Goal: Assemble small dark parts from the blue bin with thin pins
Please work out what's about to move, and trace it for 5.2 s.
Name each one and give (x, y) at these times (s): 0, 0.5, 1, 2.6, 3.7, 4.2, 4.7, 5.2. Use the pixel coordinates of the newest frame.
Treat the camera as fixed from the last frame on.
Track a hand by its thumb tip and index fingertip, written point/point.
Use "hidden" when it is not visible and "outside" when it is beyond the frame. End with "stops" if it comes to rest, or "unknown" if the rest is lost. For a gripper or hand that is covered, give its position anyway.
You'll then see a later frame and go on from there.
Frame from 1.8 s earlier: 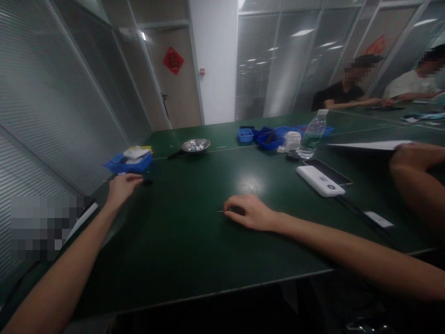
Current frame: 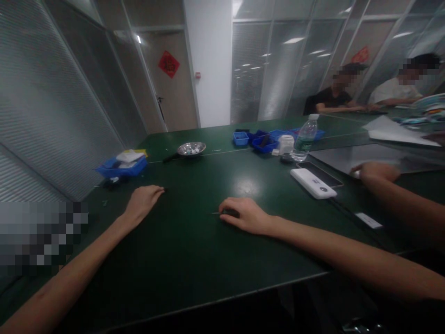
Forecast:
small black plastic part: (165, 190) (205, 213) (208, 217) (145, 188) stops
left hand: (161, 201)/(164, 200) (208, 224)/(210, 217) (208, 225)/(213, 223) (131, 203)/(129, 201) (141, 192)/(138, 192) (143, 193)/(141, 193) (142, 194)/(139, 193) (143, 196)/(143, 196)

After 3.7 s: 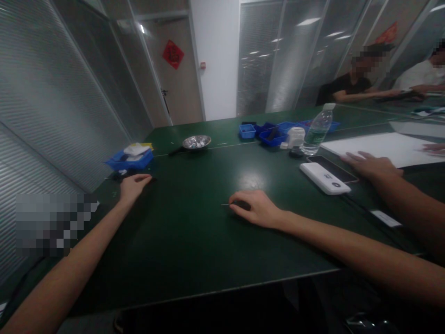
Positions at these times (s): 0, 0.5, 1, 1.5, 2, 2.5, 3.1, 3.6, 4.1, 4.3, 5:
small black plastic part: (152, 179) (152, 180) (152, 180) (154, 181) (153, 181) (166, 182) (209, 209) (211, 210) stops
thin black-handled screwdriver: (238, 204) (238, 204) (238, 205) (238, 205) (237, 206) (237, 206) (236, 207) (235, 208) (233, 210) (232, 209) (234, 214)
left hand: (148, 185)/(145, 185) (150, 186)/(148, 185) (149, 186)/(146, 186) (150, 189)/(150, 189) (148, 188)/(149, 188) (163, 190)/(162, 190) (213, 219)/(216, 213) (215, 220)/(216, 217) (216, 222)/(218, 219) (216, 220)/(218, 217) (216, 225)/(221, 218)
right hand: (230, 215)/(228, 211) (231, 215)/(228, 211) (231, 216)/(228, 212) (231, 217)/(228, 213) (230, 217)/(228, 213) (230, 216)/(227, 212) (230, 219)/(227, 213) (229, 219)/(226, 215) (227, 221)/(224, 217) (226, 221)/(222, 216) (226, 226)/(223, 221)

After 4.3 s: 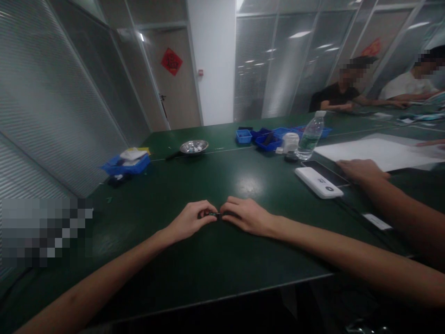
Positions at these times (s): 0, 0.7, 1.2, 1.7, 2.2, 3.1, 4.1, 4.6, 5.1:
small black plastic part: (211, 215) (209, 217) (209, 215) (208, 217) (208, 218) (197, 213) (145, 186) stops
left hand: (213, 226)/(215, 223) (213, 231)/(218, 224) (211, 229)/(215, 218) (210, 228)/(212, 226) (211, 229)/(213, 227) (191, 220)/(198, 219) (135, 196)/(132, 196) (142, 191)/(139, 189) (143, 192)/(140, 190)

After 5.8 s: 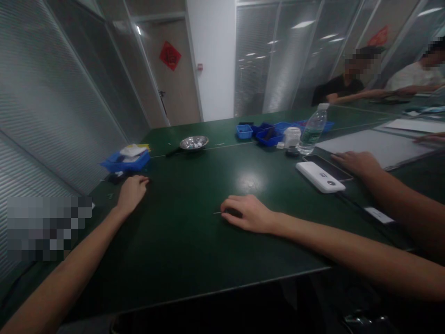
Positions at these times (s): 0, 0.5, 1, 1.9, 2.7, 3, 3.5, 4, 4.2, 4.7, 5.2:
small black plastic part: (147, 181) (148, 181) (164, 184) (206, 209) (205, 214) (206, 212) (208, 213) (206, 208) (208, 200) (148, 184) (140, 183)
thin black-handled screwdriver: (230, 212) (230, 212) (230, 211) (229, 208) (223, 211) (227, 210) (228, 208) (235, 201) stops
left hand: (144, 188)/(146, 188) (144, 189)/(145, 188) (163, 192)/(164, 192) (208, 218)/(212, 216) (211, 229)/(213, 225) (212, 229)/(217, 204) (212, 229)/(216, 203) (208, 219)/(214, 207) (205, 211)/(211, 204) (148, 192)/(149, 188) (131, 190)/(132, 185)
right hand: (223, 224)/(220, 219) (222, 225)/(220, 220) (221, 223)/(220, 217) (224, 219)/(220, 214) (223, 222)/(211, 215) (225, 220)/(220, 215) (225, 219)/(219, 213) (228, 211)/(225, 206) stops

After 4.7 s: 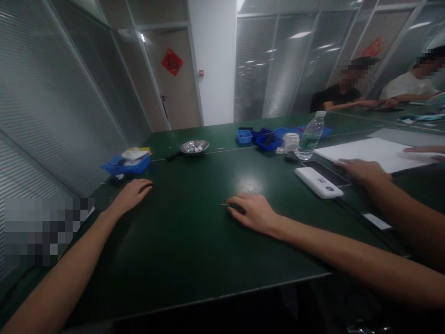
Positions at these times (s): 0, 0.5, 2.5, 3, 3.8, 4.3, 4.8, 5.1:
small black plastic part: (149, 187) (140, 186) (141, 186) (141, 186) (146, 186) (204, 212) (206, 214) (207, 216)
thin black-handled screwdriver: (236, 207) (235, 207) (235, 208) (234, 209) (234, 207) (231, 213) (229, 213) (225, 216)
left hand: (148, 196)/(150, 192) (132, 193)/(133, 189) (143, 197)/(137, 196) (141, 194)/(140, 191) (146, 193)/(148, 193) (207, 224)/(211, 218) (209, 223)/(213, 221) (213, 231)/(215, 225)
right hand: (229, 217)/(226, 211) (229, 217)/(225, 211) (229, 217)/(225, 212) (228, 218)/(225, 213) (228, 217)/(225, 212) (225, 224)/(222, 219) (224, 223)/(220, 217) (220, 226)/(215, 219)

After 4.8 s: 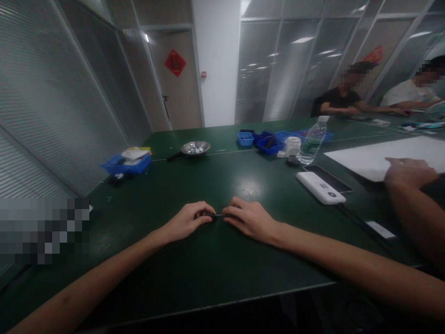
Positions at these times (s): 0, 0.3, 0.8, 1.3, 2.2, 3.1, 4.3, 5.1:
small black plastic part: (206, 216) (207, 219) (208, 220) (166, 188) (147, 181) hidden (202, 209) (207, 217)
left hand: (209, 226)/(213, 224) (213, 235)/(215, 228) (209, 234)/(211, 225) (160, 196)/(163, 193) (143, 187)/(142, 186) unknown

